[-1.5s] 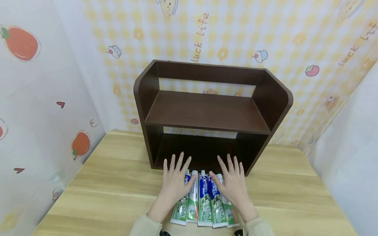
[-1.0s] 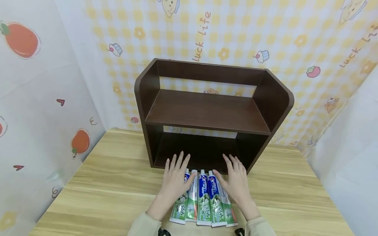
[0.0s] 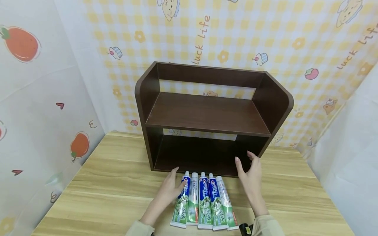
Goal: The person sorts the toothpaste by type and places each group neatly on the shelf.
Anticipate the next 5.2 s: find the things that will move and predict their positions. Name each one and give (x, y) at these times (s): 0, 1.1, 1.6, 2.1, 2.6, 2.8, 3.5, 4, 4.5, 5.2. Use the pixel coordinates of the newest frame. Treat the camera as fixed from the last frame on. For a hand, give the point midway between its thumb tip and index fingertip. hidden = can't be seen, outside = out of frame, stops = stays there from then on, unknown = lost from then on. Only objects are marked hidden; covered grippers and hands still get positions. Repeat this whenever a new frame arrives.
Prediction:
blue and green toothpaste tube: (182, 201) (182, 201) (184, 200) (184, 201) (184, 201) (183, 201) (187, 193) (195, 190) (209, 181) (225, 155)
left hand: (179, 176) (181, 194) (183, 204) (183, 205) (184, 207) (183, 207) (185, 197) (194, 191) (206, 182) (223, 157)
right hand: (242, 156) (258, 151) (253, 153) stops

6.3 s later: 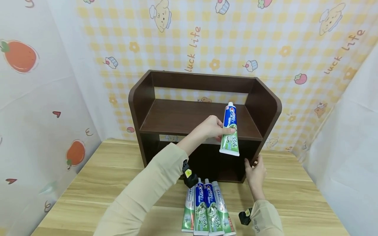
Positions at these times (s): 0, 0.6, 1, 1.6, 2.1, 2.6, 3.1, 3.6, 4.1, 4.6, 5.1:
blue and green toothpaste tube: (230, 130) (237, 122) stops
left hand: (229, 132) (235, 120) (235, 117) (233, 120) (218, 131) (207, 151) (193, 174) (186, 193) (184, 200) (189, 203) (190, 205)

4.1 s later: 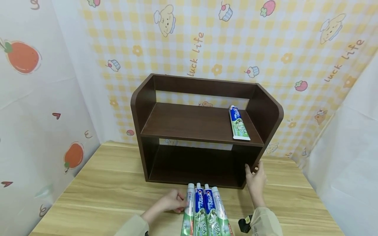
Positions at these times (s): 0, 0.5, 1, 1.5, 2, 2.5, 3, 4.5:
silver and green toothpaste tube: (189, 210) (189, 210) (189, 210) (189, 209) (188, 203) (201, 187) (214, 177) (226, 169)
left hand: (184, 205) (189, 208) (190, 211) (189, 212) (188, 204) (199, 185) (212, 173) (223, 166)

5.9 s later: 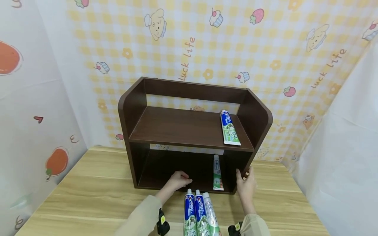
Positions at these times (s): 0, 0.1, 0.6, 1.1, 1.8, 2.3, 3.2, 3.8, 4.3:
blue and green toothpaste tube: (190, 218) (190, 218) (190, 218) (190, 218) (190, 219) (189, 218) (188, 204) (188, 183) (190, 158)
left hand: (188, 182) (186, 184) (183, 199) (187, 209) (191, 224) (189, 225) (187, 207) (187, 184) (188, 159)

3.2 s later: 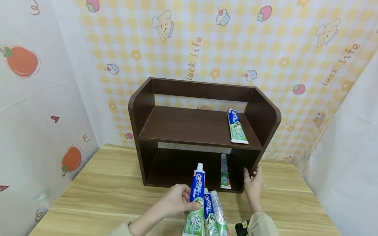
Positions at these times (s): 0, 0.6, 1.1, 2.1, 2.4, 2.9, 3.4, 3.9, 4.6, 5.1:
blue and green toothpaste tube: (196, 201) (196, 181) (198, 156) (202, 125) stops
left hand: (195, 204) (195, 181) (196, 157) (200, 123) (199, 122) (199, 124) (199, 118) (208, 130) (200, 176) (201, 194)

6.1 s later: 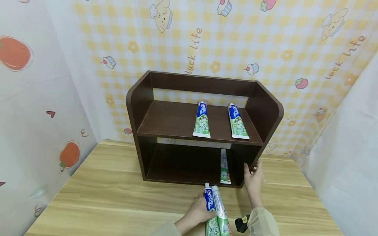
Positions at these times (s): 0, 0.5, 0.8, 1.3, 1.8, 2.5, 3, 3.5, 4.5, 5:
blue and green toothpaste tube: (211, 212) (211, 213) (211, 213) (210, 213) (201, 207) (193, 196) (186, 184) (179, 174) (166, 155) (160, 143)
left hand: (208, 208) (212, 216) (213, 217) (211, 218) (201, 209) (192, 195) (185, 184) (178, 176) (164, 157) (158, 146)

